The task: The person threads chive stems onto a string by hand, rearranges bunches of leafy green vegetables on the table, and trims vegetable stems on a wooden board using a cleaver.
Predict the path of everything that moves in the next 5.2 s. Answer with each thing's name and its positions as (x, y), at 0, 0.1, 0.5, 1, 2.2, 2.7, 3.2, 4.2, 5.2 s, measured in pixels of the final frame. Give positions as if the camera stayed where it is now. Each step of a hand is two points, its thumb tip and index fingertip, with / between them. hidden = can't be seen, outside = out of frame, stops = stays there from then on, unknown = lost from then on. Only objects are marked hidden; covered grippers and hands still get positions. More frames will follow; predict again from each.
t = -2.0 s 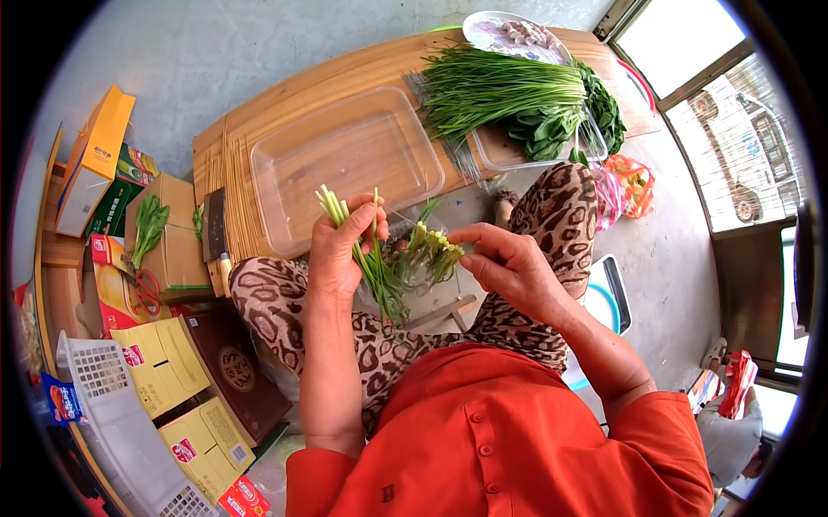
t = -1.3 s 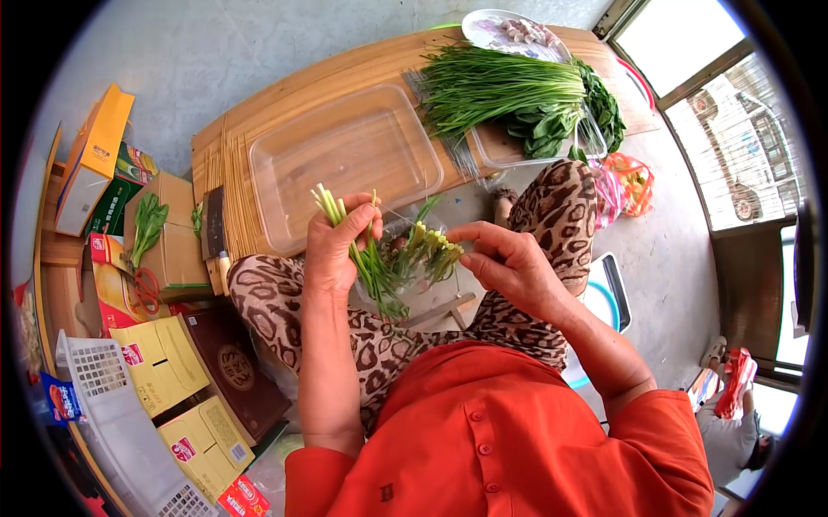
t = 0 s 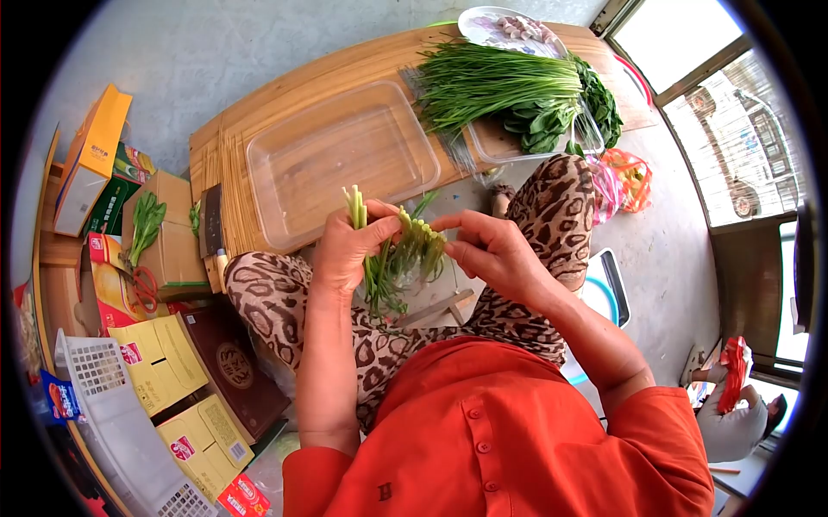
bunch of loose chive stems: (369, 253) (370, 253) (390, 245) (387, 247) hidden (348, 251) (347, 254) (402, 245) (396, 254)
thin skewer with threaded chives: (420, 242) (421, 238) (419, 180) (416, 176) (418, 236) (421, 244) (421, 248) (427, 177) (431, 178)
left hand: (396, 219)/(394, 213) (400, 219)/(397, 211) (416, 220)/(401, 215) (422, 224)/(419, 217) unknown
right hand: (452, 249)/(440, 233) (450, 245)/(439, 228) (427, 214)/(436, 167) (427, 207)/(433, 161) (452, 252)/(434, 228) (457, 255)/(441, 233) (457, 255)/(440, 237) (441, 210)/(446, 162) (449, 211)/(451, 168)

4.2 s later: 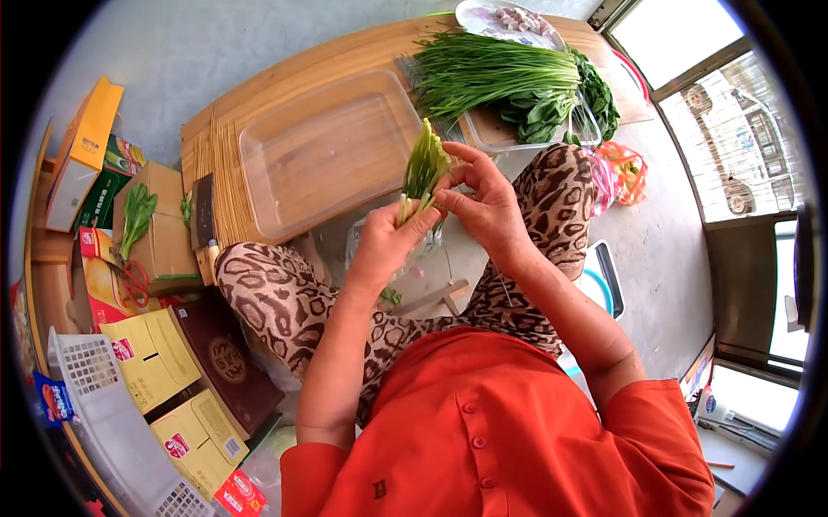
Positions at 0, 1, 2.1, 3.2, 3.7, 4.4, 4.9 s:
bunch of loose chive stems: (399, 233) (393, 242) (362, 241) (356, 242) (353, 241) (406, 229) (397, 229)
thin skewer with threaded chives: (426, 163) (429, 164) (425, 227) (425, 231) (424, 232) (420, 181) (421, 169)
left hand: (433, 214)/(435, 223) (421, 201)/(421, 194) (365, 184)/(371, 177) (364, 191)/(367, 182) (367, 197)/(369, 192) (433, 223)/(420, 213) (437, 217)/(438, 211)
right hand: (440, 196)/(445, 148) (448, 197)/(450, 154) (463, 246)/(444, 220) (464, 248)/(445, 225) (465, 247)/(445, 227) (432, 220)/(433, 169) (440, 209)/(443, 158)

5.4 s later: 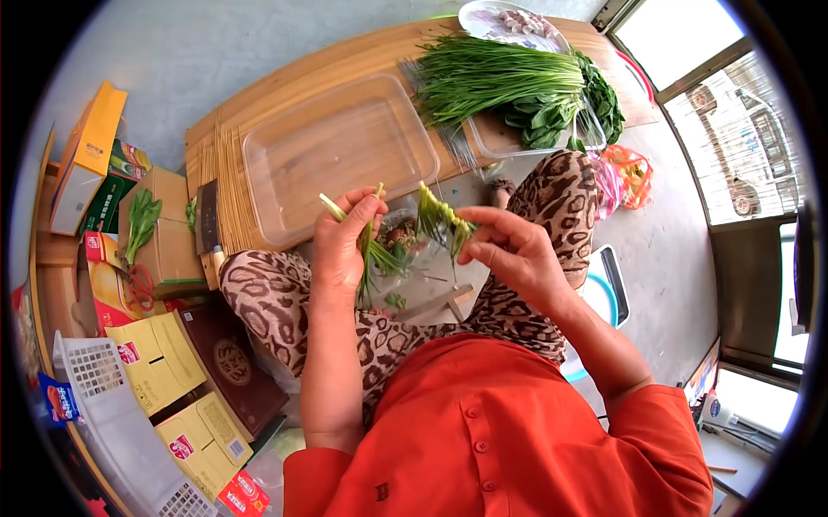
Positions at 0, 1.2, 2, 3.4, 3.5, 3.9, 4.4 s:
bunch of loose chive stems: (366, 243) (366, 243) (366, 244) (368, 238) (370, 237) (393, 251) (403, 245)
thin skewer with threaded chives: (442, 220) (426, 242) (425, 243) (437, 224) (438, 214) (430, 185) (442, 177)
left hand: (373, 199)/(377, 191) (364, 196)/(373, 191) (365, 198)/(372, 193) (378, 194)/(380, 196) (400, 210)/(398, 213) (433, 231)/(431, 221) (439, 223)/(447, 220)
right hand: (473, 249)/(461, 214) (466, 267)/(450, 236) (468, 268)/(451, 239) (462, 244)/(453, 208) (455, 239)/(449, 198) (445, 222)/(445, 178) (455, 215)/(457, 171)

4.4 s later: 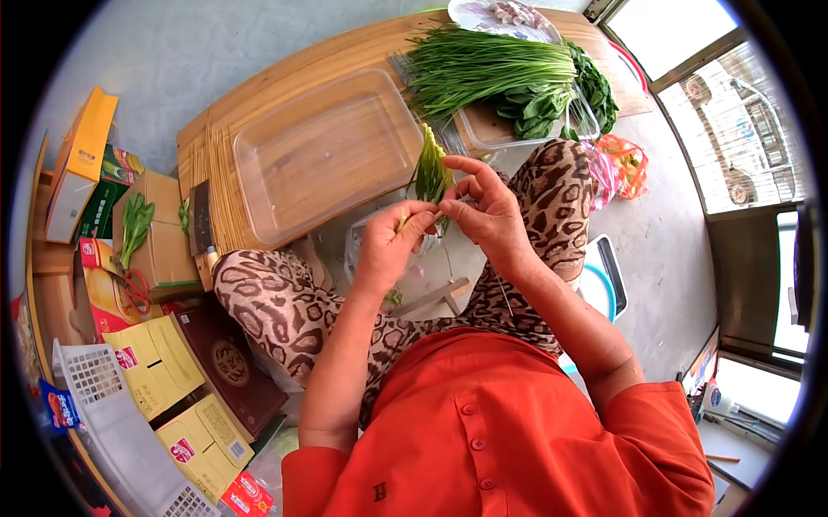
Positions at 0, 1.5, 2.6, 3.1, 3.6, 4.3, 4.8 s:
bunch of loose chive stems: (395, 239) (404, 260) (390, 247) (354, 228) (351, 231) (352, 233) (346, 227)
thin skewer with threaded chives: (432, 169) (414, 179) (429, 166) (423, 228) stops
left hand: (430, 216)/(439, 213) (439, 242)/(440, 260) (421, 222)/(425, 212) (368, 190)/(369, 183) (365, 190)/(363, 184) stops
right hand: (446, 207)/(447, 162) (442, 233)/(436, 169) (453, 210)/(453, 158) (461, 249)/(444, 225) stops

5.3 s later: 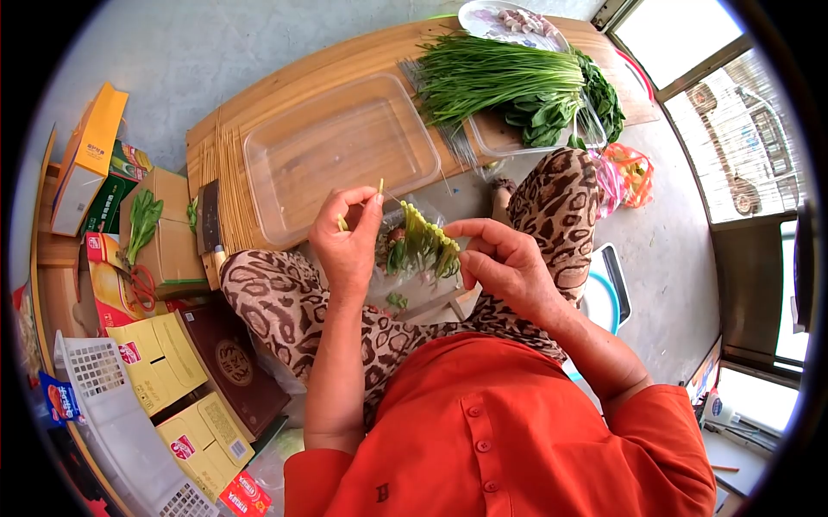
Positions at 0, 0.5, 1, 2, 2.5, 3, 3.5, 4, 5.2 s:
bunch of loose chive stems: (356, 230) (352, 230) (387, 233) (394, 237) (371, 236) (372, 238) stops
thin skewer with threaded chives: (427, 235) (422, 234) (425, 189) (437, 168) (427, 230) (418, 229) (417, 233) stops
left hand: (376, 197)/(372, 193) (372, 200)/(368, 195) (409, 214)/(406, 216) (422, 213)/(419, 210) (360, 189)/(370, 183) (358, 190)/(369, 185) (360, 190)/(370, 185) (360, 190)/(369, 185) (369, 204)/(376, 195)
right hand: (466, 259)/(448, 234) (458, 253)/(441, 231) (446, 230)/(445, 177) (453, 206)/(459, 159) (468, 261)/(454, 229) (463, 265)/(444, 235) (461, 264)/(443, 234) stops

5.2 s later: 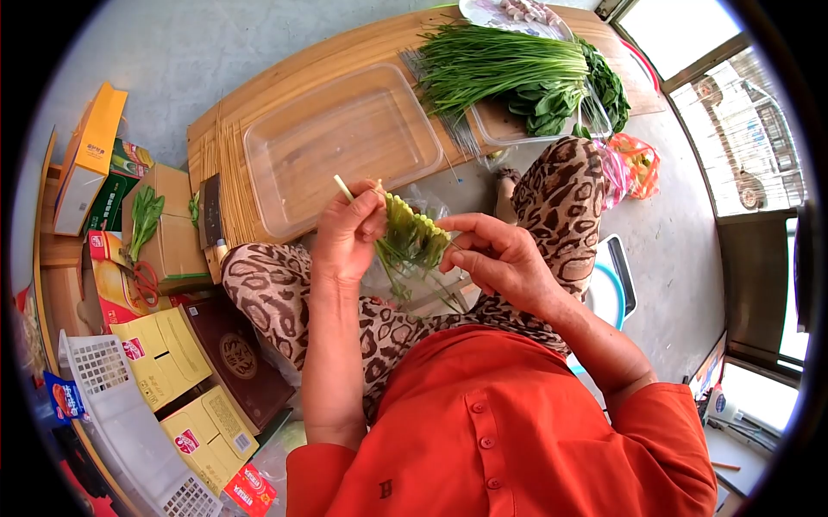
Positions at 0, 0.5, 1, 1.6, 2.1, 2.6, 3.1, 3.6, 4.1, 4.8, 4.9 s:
thin skewer with threaded chives: (414, 226) (432, 209) (423, 218) (413, 219) (413, 222) (413, 223) (413, 224) (414, 226) (411, 222) (412, 213) (417, 220)
left hand: (368, 195)/(375, 185) (363, 176)/(366, 159) (352, 177)/(369, 168) (360, 181)/(367, 174) (360, 182)/(369, 174) (360, 182)/(370, 174) (360, 183)/(370, 177) (361, 186)/(370, 181) (370, 194)/(378, 189) (398, 187)/(401, 171) (411, 197)/(411, 178)
right hand: (456, 256)/(441, 225) (468, 236)/(453, 207) (465, 244)/(449, 214) (451, 247)/(438, 217) (454, 250)/(437, 221) unknown

